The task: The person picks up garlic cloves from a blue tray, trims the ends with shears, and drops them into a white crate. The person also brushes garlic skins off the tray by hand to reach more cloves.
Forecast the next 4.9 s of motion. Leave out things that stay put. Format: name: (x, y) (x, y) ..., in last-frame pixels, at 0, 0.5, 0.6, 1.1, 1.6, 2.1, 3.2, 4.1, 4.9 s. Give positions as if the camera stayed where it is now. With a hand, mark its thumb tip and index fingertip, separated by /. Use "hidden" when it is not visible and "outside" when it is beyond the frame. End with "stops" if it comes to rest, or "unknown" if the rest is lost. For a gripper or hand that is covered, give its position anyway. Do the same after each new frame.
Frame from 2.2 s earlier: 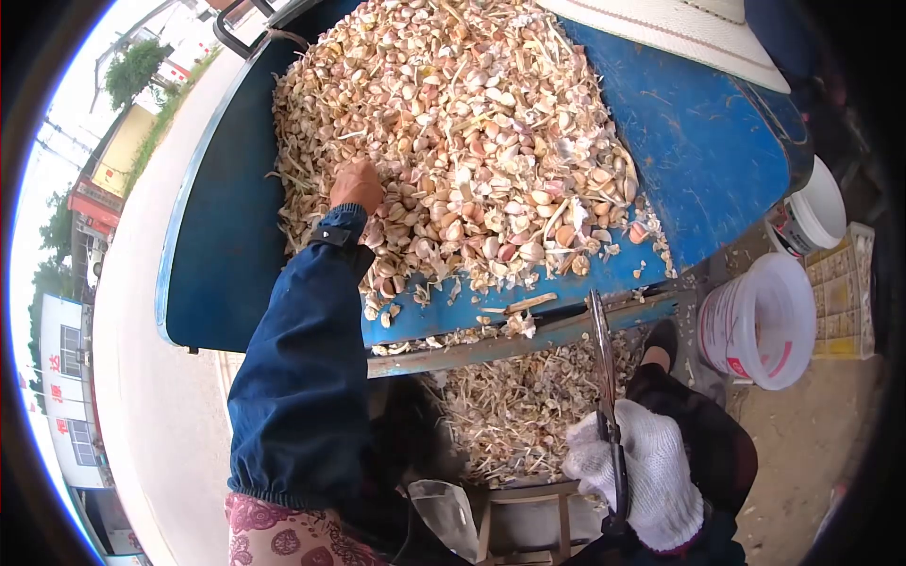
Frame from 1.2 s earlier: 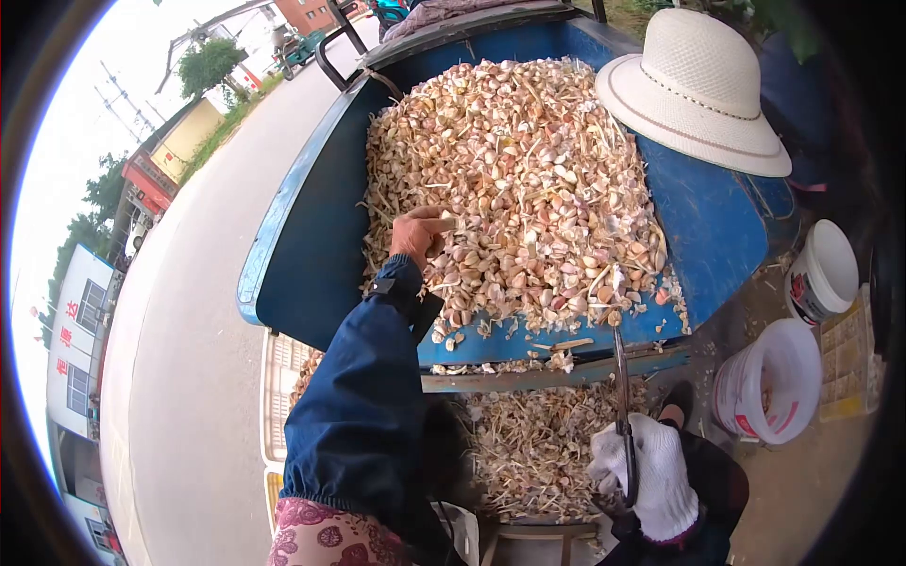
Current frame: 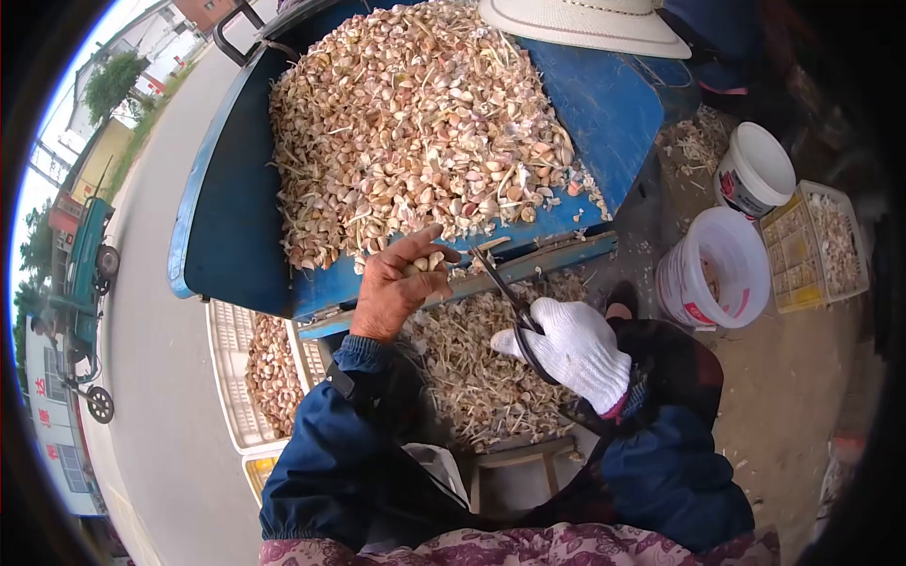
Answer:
dark metal shears: (518, 310) (517, 320) (519, 322) (532, 328) (520, 324) (536, 305) (452, 315) (445, 320) (446, 319)
handful of garlic cloves: (430, 263) (453, 284) (453, 286) (446, 304) hidden hidden hidden hidden hidden
left hand: (443, 278)/(443, 229) (465, 309)/(467, 235) (469, 311)/(469, 236) (455, 328)/(465, 250) (254, 339)/(239, 332) (208, 365)/(210, 359) (284, 376)/(285, 377) (254, 355)/(256, 358) (251, 362)/(252, 368)
right hand: (497, 344)/(541, 334) (505, 363)/(554, 334) (505, 364)/(554, 337) (504, 365)/(537, 350) (499, 351)/(547, 341) (517, 327)/(541, 330) (448, 336)/(456, 337) (439, 339)/(453, 339) (442, 340)/(453, 338)

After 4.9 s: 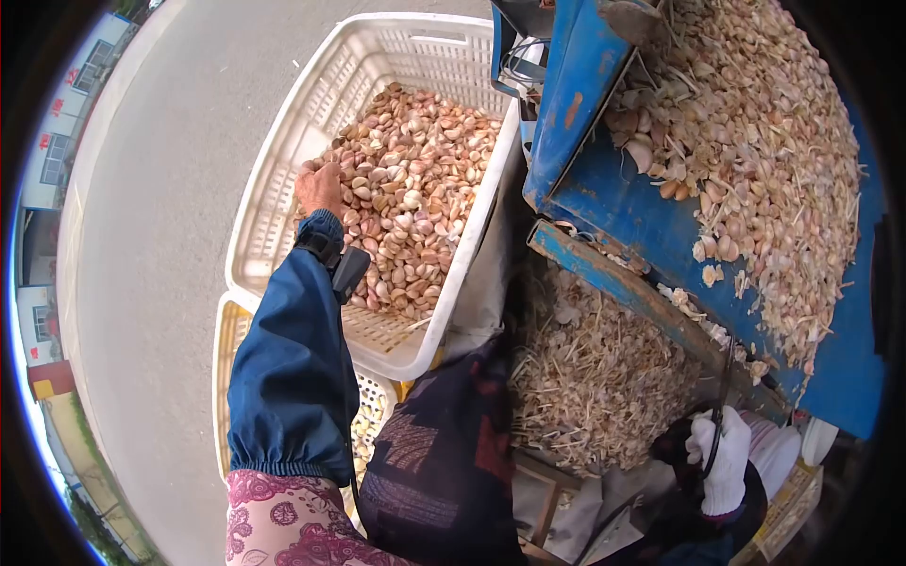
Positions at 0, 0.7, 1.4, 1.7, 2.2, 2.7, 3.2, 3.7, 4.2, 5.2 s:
dark metal shears: (719, 406) (717, 408) (732, 418) (739, 421) (733, 455) (750, 438) (822, 449) (790, 465) (763, 468) (741, 497)
garlic clove: hidden hidden hidden hidden hidden hidden hidden (682, 192) (770, 392) (761, 443)
left hand: (340, 162)/(332, 171) (374, 182)/(369, 185) (403, 255)/(397, 236) (387, 236)/(382, 237) (302, 319)/(297, 323) (440, 201)/(437, 209) (820, 159)/(810, 162) (679, 207)/(677, 186) (761, 401)/(775, 386) (756, 455)/(759, 442)
right hand: (699, 422)/(702, 424) (696, 426)/(701, 426) (711, 434)/(714, 435) (717, 441)/(720, 441) (719, 456)/(721, 455) (737, 448)/(730, 452) (806, 465)/(792, 478) (777, 478)/(776, 485) (736, 510)/(752, 486) (729, 526)/(717, 522)

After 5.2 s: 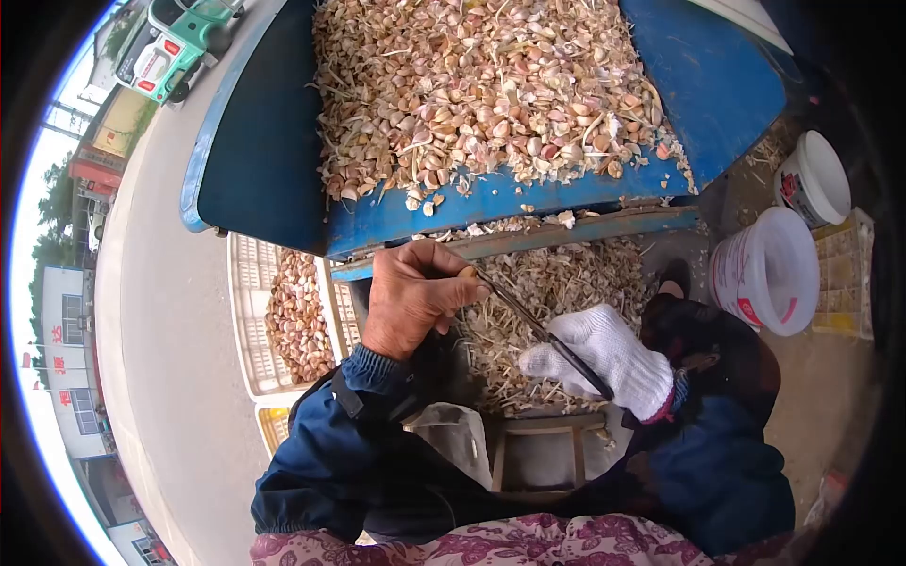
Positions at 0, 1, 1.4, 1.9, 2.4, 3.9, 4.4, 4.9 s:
dark metal shears: (539, 330) (577, 300) (565, 306) (553, 287) (567, 306) (539, 285) (566, 301) (600, 286)
garlic clove: hidden hidden (430, 198) (495, 235) (485, 253) hidden hidden hidden
garlic clove: hidden hidden hidden hidden hidden (483, 218) (522, 255) hidden
left hand: (481, 287)/(464, 277) (421, 201)/(427, 186) (431, 206)/(426, 198) (504, 251)/(500, 236) (493, 252)/(486, 249) (491, 217)/(489, 209) (528, 255)/(524, 241) (448, 168)/(448, 164)
right hand: (521, 363)/(565, 370) (561, 306)/(570, 356) (538, 331)/(587, 340) (535, 334)/(584, 312) (544, 316)/(559, 355) (514, 321)/(564, 324) (552, 307)/(552, 332) (585, 295)/(584, 322)

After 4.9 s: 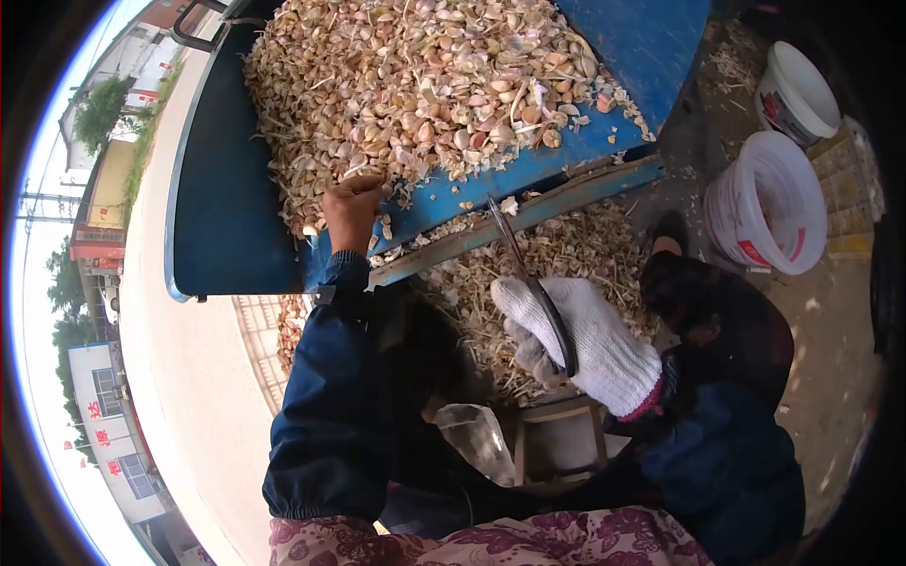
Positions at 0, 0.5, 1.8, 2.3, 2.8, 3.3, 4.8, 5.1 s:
dark metal shears: (529, 280) (523, 290) (489, 317) (497, 310) (491, 297) (473, 310) (460, 279) (465, 284)
garlic clove: hidden hidden (431, 273) (441, 309) hidden hidden hidden hidden
left hand: (381, 186)/(381, 182) (390, 198)/(396, 193) (440, 288)/(423, 278) (433, 310)/(420, 295) (369, 197)/(367, 197) (385, 202)/(385, 202) (391, 232)/(392, 225) (397, 230)/(396, 222)
right hand: (511, 294)/(520, 322) (498, 308)/(529, 339) (472, 351)/(524, 337) (494, 310)/(494, 346) (472, 318)/(501, 337) (450, 327)/(499, 352) (437, 328)/(500, 307) (452, 318)/(499, 310)

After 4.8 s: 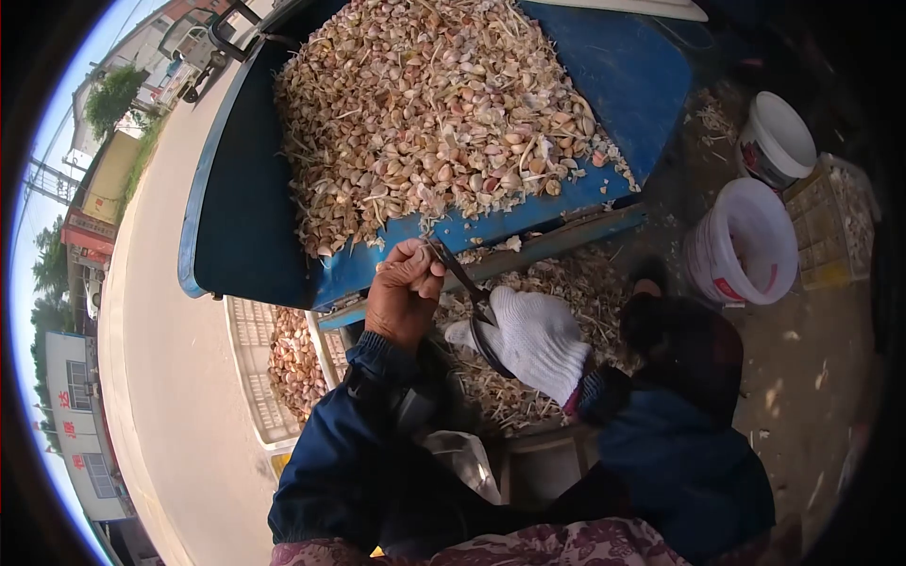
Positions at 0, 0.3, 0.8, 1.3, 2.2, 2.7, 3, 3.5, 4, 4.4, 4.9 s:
dark metal shears: (477, 297) (481, 302) (509, 283) (520, 278) (460, 305) (470, 323) (491, 307) (500, 307) (482, 313) (482, 308) (495, 304)
garlic clove: hidden hidden hidden (343, 245) (409, 265) (433, 287) hidden hidden hidden hidden hidden
left hand: (421, 253)/(421, 247) (428, 251)/(426, 245) (331, 292)/(324, 290) (341, 251)/(340, 246) (411, 274)/(406, 268) (433, 295)/(426, 289) (351, 235)/(358, 228) (369, 237)/(371, 228) (373, 247)/(377, 249) (369, 247)/(376, 243) (372, 213)/(373, 203)
right hand: (457, 337)/(509, 323) (469, 329)/(508, 326) (483, 294)/(505, 320) (495, 288)/(523, 313) (445, 347)/(501, 325) (450, 340)/(485, 348) (468, 323)/(499, 348) (477, 324)/(515, 343) (462, 330)/(505, 341) (460, 328)/(508, 337) (471, 326)/(512, 338)

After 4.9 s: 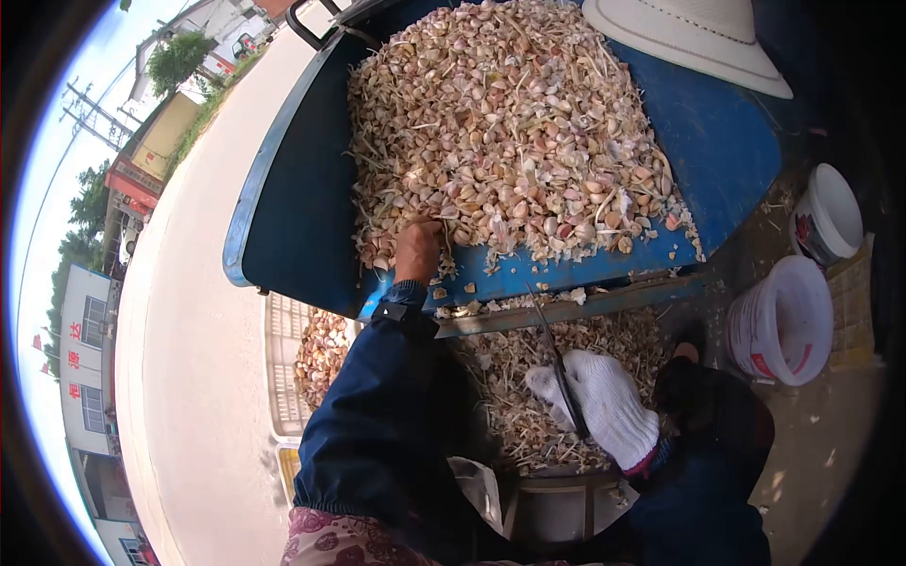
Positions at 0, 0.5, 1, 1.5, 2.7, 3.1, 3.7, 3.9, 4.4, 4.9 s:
garlic clove: hidden hidden hidden hidden hidden (472, 245) (506, 302) (508, 307) (522, 328) (518, 327)
left hand: (438, 235)/(440, 225) (447, 249)/(439, 242) (453, 242)/(453, 236) (461, 248)/(461, 242) (466, 247)/(465, 239) (472, 247)/(470, 237) (501, 311)/(509, 296) (510, 318)/(512, 305) (522, 337)/(529, 328) (513, 340)/(516, 324)
right hand: (531, 379)/(564, 394) (531, 378)/(560, 395) (526, 375)/(563, 390) (532, 376)/(569, 391) (540, 375)/(579, 382) (541, 375)/(577, 380) (534, 398)/(586, 376) (538, 398)/(587, 376) (540, 392)/(581, 392) (546, 415)/(600, 386)

